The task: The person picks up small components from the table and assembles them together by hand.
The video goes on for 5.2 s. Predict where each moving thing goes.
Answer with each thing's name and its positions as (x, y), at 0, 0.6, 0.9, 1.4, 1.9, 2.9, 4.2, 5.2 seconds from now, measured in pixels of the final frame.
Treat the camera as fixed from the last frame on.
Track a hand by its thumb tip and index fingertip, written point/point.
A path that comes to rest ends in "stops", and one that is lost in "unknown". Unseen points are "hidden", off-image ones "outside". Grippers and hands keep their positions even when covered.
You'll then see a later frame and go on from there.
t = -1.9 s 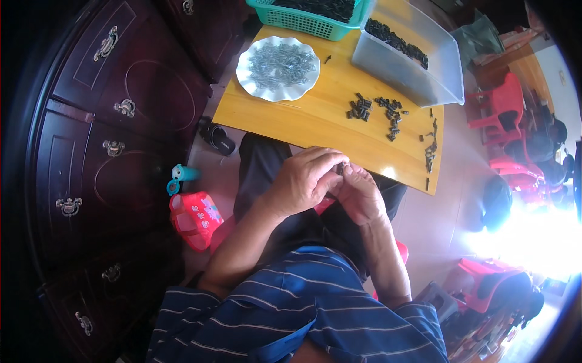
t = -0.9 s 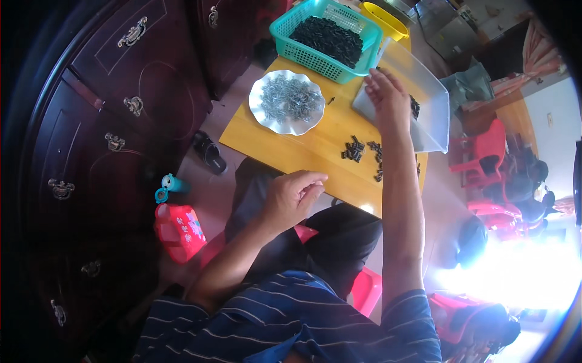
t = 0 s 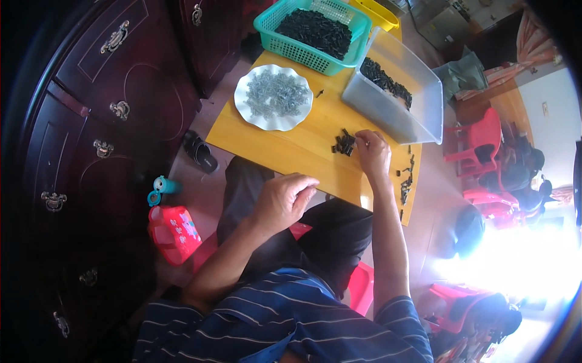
small black plastic clip piece: hidden hidden (352, 139) (354, 140) (358, 187) (340, 204) hidden hidden
left hand: (310, 186)/(315, 180) (313, 187)/(316, 182) (314, 188)/(316, 183) (313, 188)/(315, 183) (317, 196)/(319, 192) (348, 129)/(348, 125) (350, 210)/(353, 208) (320, 233)/(321, 228)
right hand: (360, 136)/(360, 133) (355, 140)/(358, 134) (354, 139)/(357, 133) (356, 140)/(358, 134) (359, 187)/(356, 179) (348, 201)/(344, 201) (345, 200)/(341, 197) (319, 214)/(314, 215)

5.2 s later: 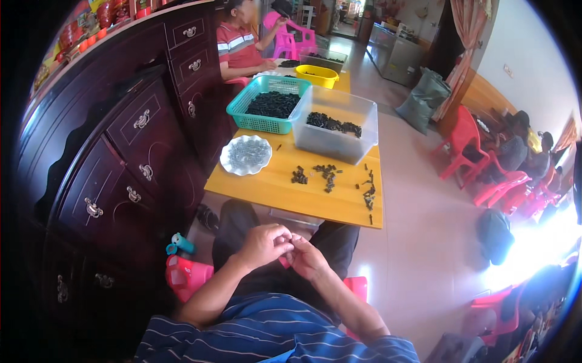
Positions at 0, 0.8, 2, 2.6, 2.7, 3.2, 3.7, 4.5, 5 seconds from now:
right hand: (294, 233)/(289, 233) (280, 240)/(277, 238) (295, 236)/(292, 235) stops

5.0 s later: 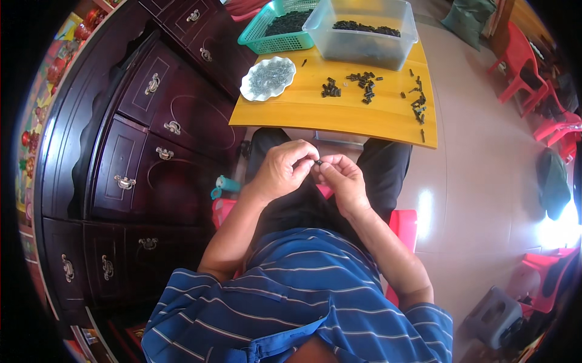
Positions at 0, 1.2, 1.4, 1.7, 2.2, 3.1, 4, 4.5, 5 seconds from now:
left hand: (310, 158)/(313, 154) (312, 162)/(319, 153) (315, 165)/(324, 145) (319, 166)/(325, 147) (321, 166)/(321, 155) (324, 167)/(328, 153) (282, 96)/(282, 96) (322, 103)/(322, 95) (338, 101)/(338, 91)
right hand: (325, 161)/(322, 158) (317, 167)/(312, 167) (322, 163)/(317, 162) (324, 162)/(320, 161) (330, 159)/(321, 161) (332, 157)/(321, 161) (324, 163)/(316, 165) stops

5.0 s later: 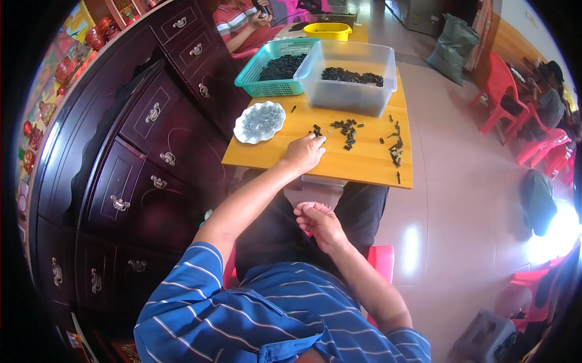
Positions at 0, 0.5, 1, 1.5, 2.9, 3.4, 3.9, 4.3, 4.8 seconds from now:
small black plastic clip piece: hidden hidden hidden hidden (325, 203) (326, 203) (327, 187) (317, 173) (322, 173)
left hand: (323, 147)/(322, 137) (328, 153)/(326, 148) (325, 183)/(327, 180) (330, 184)/(331, 182) (327, 183)/(328, 171) (323, 177)/(324, 173) (321, 180)/(323, 181) (309, 166)/(310, 168) (317, 170)/(318, 169)
right hand: (306, 203)/(299, 205) (307, 202)/(300, 204) (327, 193)/(319, 193) (333, 198)/(328, 197) (332, 198)/(325, 200) (333, 199)/(326, 201) (336, 186)/(329, 184) (326, 171)/(318, 173) (330, 171)/(322, 173)

